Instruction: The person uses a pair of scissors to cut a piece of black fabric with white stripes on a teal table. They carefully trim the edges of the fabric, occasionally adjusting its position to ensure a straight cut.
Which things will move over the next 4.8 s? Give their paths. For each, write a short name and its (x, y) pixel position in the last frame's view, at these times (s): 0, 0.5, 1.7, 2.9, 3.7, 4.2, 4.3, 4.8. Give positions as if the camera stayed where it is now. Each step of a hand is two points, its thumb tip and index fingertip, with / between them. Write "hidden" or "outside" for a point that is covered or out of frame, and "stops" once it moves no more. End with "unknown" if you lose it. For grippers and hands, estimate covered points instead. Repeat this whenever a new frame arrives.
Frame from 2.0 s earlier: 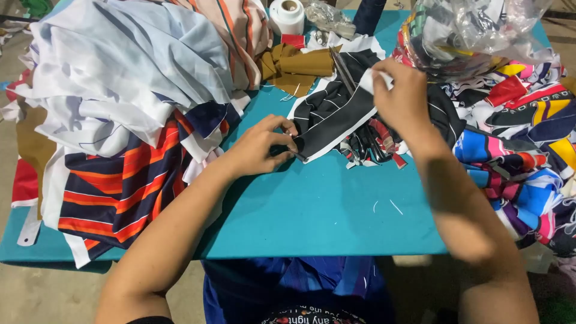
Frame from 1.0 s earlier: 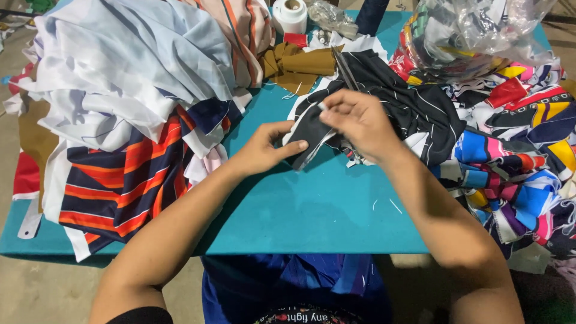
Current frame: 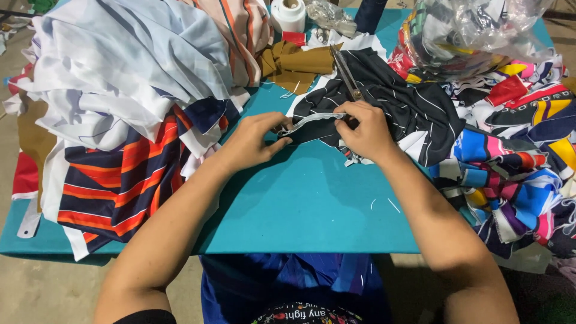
left hand: (288, 139)/(290, 129) (287, 139)/(287, 131) (287, 139)/(281, 137) stops
right hand: (340, 119)/(333, 116) (343, 120)/(336, 117) (333, 138)/(319, 114) (334, 121)/(326, 107) (331, 116)/(329, 114) (324, 127)/(321, 122) (327, 125)/(324, 121) (329, 130)/(325, 128)

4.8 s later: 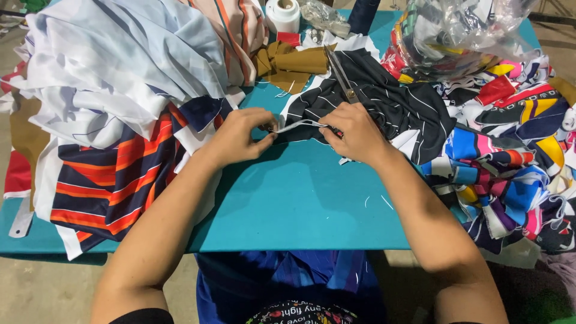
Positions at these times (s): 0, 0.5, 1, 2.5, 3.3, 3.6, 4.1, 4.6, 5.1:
black fabric strip with white edge: (301, 131) (302, 143) (305, 144) (302, 142) (299, 142) (304, 155) (304, 142) (302, 136) (300, 135)
left hand: (275, 135)/(275, 132) (274, 143)/(278, 144) (287, 153)/(293, 152) (287, 147)/(290, 139) (289, 148)/(293, 137) (302, 158)/(304, 151) (296, 144)/(298, 140) (293, 140)/(298, 134) (289, 137)/(296, 128)
right hand: (324, 128)/(320, 127) (328, 125)/(322, 126) (326, 129)/(325, 123) (306, 143)/(304, 138) (310, 142)/(305, 138) (315, 147)/(310, 143) (304, 144)/(301, 131) (307, 141)/(302, 133) (306, 141)/(301, 127)

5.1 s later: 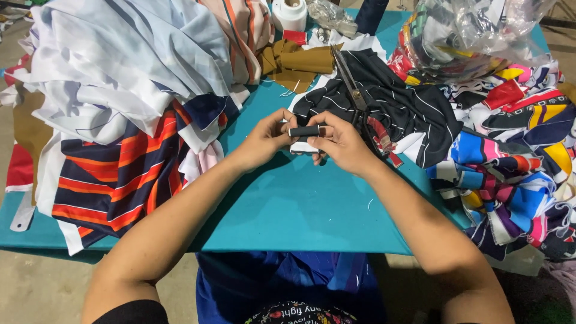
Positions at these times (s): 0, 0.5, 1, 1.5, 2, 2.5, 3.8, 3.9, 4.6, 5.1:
black fabric strip with white edge: (305, 136) (305, 139) (306, 139) (309, 132) (359, 98) (351, 95) hidden hidden hidden (190, 111)
left hand: (294, 138)/(301, 129) (295, 132)/(303, 129) (297, 135)/(300, 128) (303, 139)/(311, 134) (350, 97)/(348, 95) (343, 90)/(345, 102) (390, 153)/(402, 126) (386, 165)/(395, 140) (411, 229)/(386, 210) (423, 270)/(401, 257)
right hand: (310, 142)/(306, 128) (317, 137)/(307, 131) (316, 135)/(304, 131) (315, 133)/(312, 127) (366, 100)/(361, 96) (359, 99)/(363, 91) (330, 103)/(337, 82) (319, 111)/(326, 89) (218, 140)/(204, 135) (192, 141)/(179, 138)

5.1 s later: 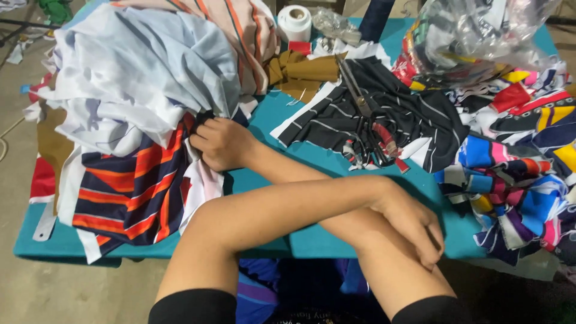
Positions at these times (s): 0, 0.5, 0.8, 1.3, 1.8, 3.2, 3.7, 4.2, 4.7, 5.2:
black fabric strip with white edge: (203, 117) (205, 114) (205, 114) hidden hidden (417, 121) hidden hidden hidden hidden
large scissors with cloth-wrapped handles: (361, 103) (361, 103) (361, 103) (361, 103) (361, 103) (361, 103) (362, 101) (363, 103) (386, 117) (390, 104)
left hand: (438, 267)/(415, 255) (436, 267)/(420, 260) (426, 265)/(414, 258) (422, 248)/(422, 218) (362, 206)/(378, 154) outside/(432, 323) (345, 152)/(349, 148) (345, 145)/(349, 136) (336, 150)/(340, 145) (342, 151)/(344, 145)
right hand: (206, 146)/(194, 143) (206, 143)/(194, 137) (206, 143)/(197, 138) (223, 132)/(208, 121) (339, 177)/(339, 172) (410, 117)/(412, 107) (367, 145)/(374, 115) (355, 143)/(375, 120) (389, 133)/(388, 128) (441, 126)/(387, 126)

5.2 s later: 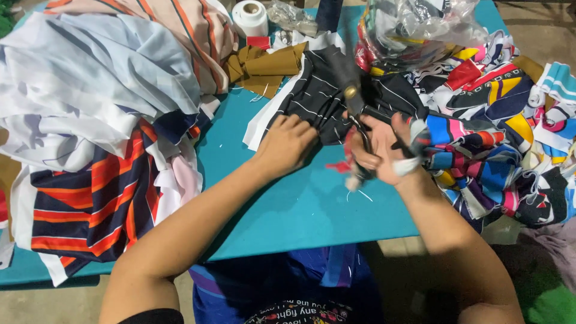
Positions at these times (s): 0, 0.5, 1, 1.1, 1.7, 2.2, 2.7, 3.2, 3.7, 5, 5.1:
large scissors with cloth-wrapped handles: (352, 94) (343, 67) (340, 70) (336, 69) (333, 71) (352, 65) (334, 75) (346, 62) (340, 66) (353, 62) (356, 56)
black fabric with white stripes: (335, 101) (323, 109) (320, 101) (318, 100) (318, 94) (312, 127) (304, 122) (306, 122) (307, 122) (301, 117) (301, 116)
left hand: (312, 144)/(313, 139) (307, 136)/(290, 139) (308, 147)/(311, 114) (307, 143)/(307, 129) (300, 116)/(297, 119) (285, 102)/(280, 118) (244, 85)/(242, 88) (275, 118)/(265, 101) (269, 111)/(264, 92) (318, 172)/(317, 157) (318, 164)/(319, 159)
right hand: (400, 111)/(351, 115) (332, 117)/(346, 69) (324, 107)/(341, 77) (322, 109)/(339, 78) (322, 112)/(339, 80) (340, 104)/(357, 70) (326, 117)/(342, 79) (333, 105)/(355, 67) (335, 109)/(351, 75) (359, 111)/(369, 72) (358, 107)/(371, 68)

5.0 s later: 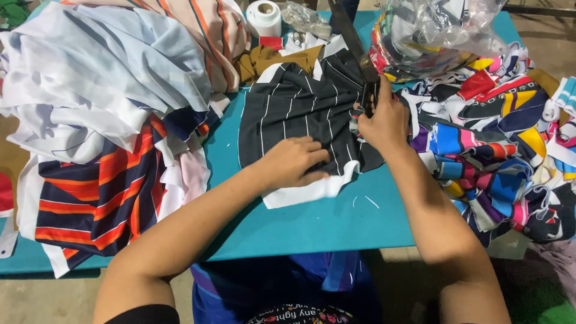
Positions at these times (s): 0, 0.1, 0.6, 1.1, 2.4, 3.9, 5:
large scissors with cloth-wrapped handles: (366, 67) (370, 60) (353, 69) (375, 63) (346, 69) (326, 91) (390, 63)
black fabric with white stripes: (311, 119) (311, 118) (326, 141) (329, 138) (315, 136) (316, 118) (307, 107)
left hand: (326, 175)/(325, 160) (326, 167)/(327, 162) (295, 132)/(302, 115) (302, 120)/(306, 106) (325, 88)/(306, 71) (280, 37)/(272, 47) (359, 127)/(363, 109)
right hand: (369, 116)/(382, 77) (369, 112)/(384, 72) (354, 112)/(367, 78) (357, 102)/(377, 74) (338, 115)/(354, 77) (329, 129)/(336, 93) (362, 96)/(399, 68)

